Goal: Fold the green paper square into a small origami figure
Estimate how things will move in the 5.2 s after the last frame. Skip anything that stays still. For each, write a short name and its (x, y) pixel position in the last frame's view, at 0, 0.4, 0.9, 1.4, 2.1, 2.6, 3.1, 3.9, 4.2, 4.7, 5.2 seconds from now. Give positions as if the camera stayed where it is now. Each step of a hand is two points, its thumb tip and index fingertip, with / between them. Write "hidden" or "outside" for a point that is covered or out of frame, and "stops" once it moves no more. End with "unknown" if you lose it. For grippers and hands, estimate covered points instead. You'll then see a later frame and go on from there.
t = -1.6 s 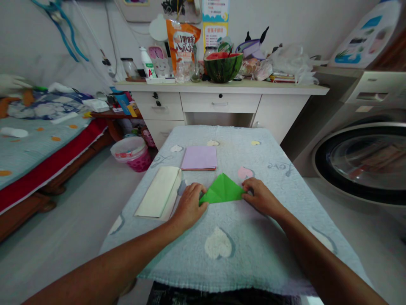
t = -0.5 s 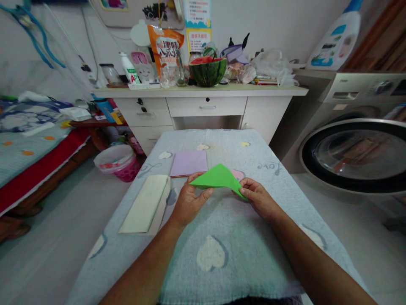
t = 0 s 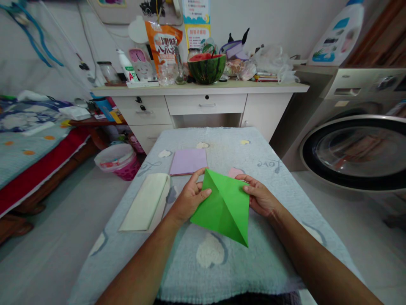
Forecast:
green paper square: (224, 203) (225, 191) (221, 193) (214, 196) (218, 193) (217, 189) (219, 189) (219, 186) (215, 173) (220, 180) (218, 181)
left hand: (212, 191)/(206, 170) (206, 191)/(209, 178) (208, 193)/(208, 182) (204, 192)/(205, 182) (204, 197)/(205, 185) (203, 193)/(202, 183) (204, 195)/(205, 183) (205, 191)/(204, 182) (205, 186)/(201, 175) (205, 187)/(199, 169) (201, 186)/(201, 173)
right hand: (243, 188)/(237, 179) (242, 183)/(242, 179) (238, 189)/(234, 178) (224, 201)/(217, 193) (234, 192)/(233, 178) (237, 192)/(234, 183) (236, 191)/(234, 183) (238, 185)/(243, 168) (236, 186)/(244, 171) (236, 189)/(234, 180) (237, 188)/(233, 184)

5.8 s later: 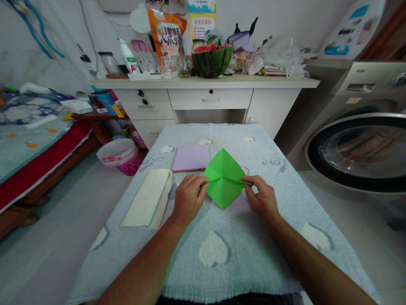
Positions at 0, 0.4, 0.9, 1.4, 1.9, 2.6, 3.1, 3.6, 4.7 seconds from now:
green paper square: (223, 178) (223, 176) (224, 180) (227, 197) (230, 203) (231, 205) (224, 198) (222, 194) (224, 191)
left hand: (206, 184)/(208, 183) (209, 185)/(210, 183) (213, 188)/(216, 187) (225, 194)/(225, 190) (230, 195)/(231, 193) (228, 196)/(229, 197) (218, 185)/(216, 188) (219, 186)/(218, 188) (219, 188)/(216, 178)
right hand: (247, 185)/(241, 181) (245, 186)/(242, 179) (243, 187)/(238, 188) (238, 192)/(234, 188) (235, 193)/(232, 195) (235, 193)/(233, 194) (239, 199)/(235, 175) (231, 203)/(227, 181) (230, 195)/(231, 194)

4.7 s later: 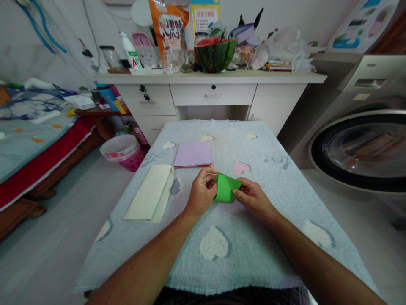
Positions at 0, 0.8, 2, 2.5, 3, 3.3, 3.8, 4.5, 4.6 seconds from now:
left hand: (221, 184)/(217, 174) (218, 176)/(223, 176) (216, 180)/(217, 175) (217, 187)/(216, 173) (210, 185)/(209, 169) (206, 181)/(208, 166) (211, 182)/(207, 167) (207, 177)/(204, 169) (207, 175)/(206, 169)
right hand: (232, 191)/(233, 190) (234, 191)/(233, 187) (236, 192)/(234, 175) (242, 183)/(244, 167) (242, 184)/(244, 168) (244, 186)/(252, 162) (248, 186)/(236, 181) (231, 205)/(227, 207) (229, 212)/(223, 212)

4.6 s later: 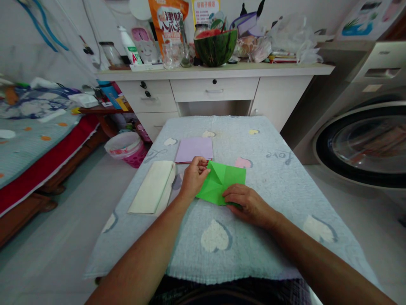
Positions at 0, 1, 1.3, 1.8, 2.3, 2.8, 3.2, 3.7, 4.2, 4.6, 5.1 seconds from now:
green paper square: (222, 183) (224, 181) (222, 181) (222, 181) (222, 181) (231, 185) stops
left hand: (208, 171)/(207, 165) (207, 207)/(211, 200) (203, 199)/(205, 199) (200, 198)/(201, 199) (203, 197)/(205, 197) (209, 202)/(209, 202) (208, 202)/(207, 201) (207, 200)/(206, 201) (206, 200)/(207, 197) (228, 227)/(231, 208) (229, 237)/(228, 208)
right hand: (230, 206)/(223, 206) (229, 204)/(223, 201) (228, 200)/(227, 204) (231, 190)/(230, 190) (231, 196)/(231, 192) (236, 207)/(234, 210) (236, 197)/(237, 196) (237, 198)/(237, 182) stops

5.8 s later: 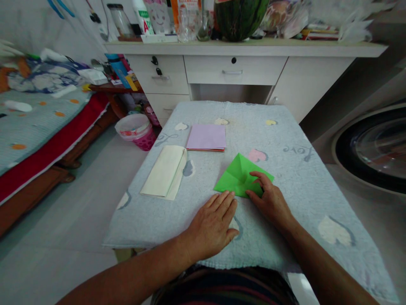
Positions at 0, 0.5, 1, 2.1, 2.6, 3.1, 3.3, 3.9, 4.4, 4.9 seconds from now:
left hand: (238, 234)/(238, 204) (237, 233)/(237, 205) (217, 202)/(220, 188) (212, 192)/(215, 193) (216, 191)/(215, 192) (215, 191)/(215, 192) (214, 190)/(215, 192) (214, 192)/(218, 187) (223, 197)/(227, 193) (229, 210)/(231, 196)
right hand: (249, 190)/(250, 174) (249, 191)/(248, 182) (249, 193)/(249, 190) (240, 191)/(240, 196) (242, 190)/(244, 194) (247, 190)/(247, 184) (248, 190)/(246, 183) (249, 191)/(248, 178) stops

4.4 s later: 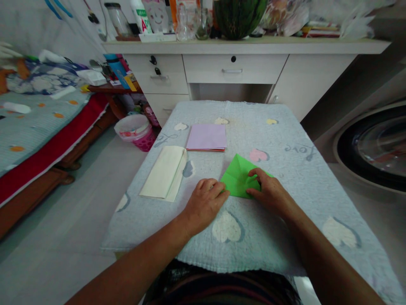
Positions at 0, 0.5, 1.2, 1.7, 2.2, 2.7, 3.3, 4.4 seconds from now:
left hand: (224, 198)/(228, 194) (230, 211)/(232, 196) (230, 213)/(233, 196) (230, 213)/(233, 195) (230, 212)/(234, 195) (230, 212)/(234, 195) (229, 213)/(232, 196) (219, 215)/(223, 196)
right hand: (250, 190)/(249, 176) (250, 189)/(249, 176) (259, 191)/(261, 179) (262, 191)/(263, 184) (262, 191)/(263, 185) (261, 191)/(260, 188) (249, 206)/(232, 193) (245, 207)/(226, 194)

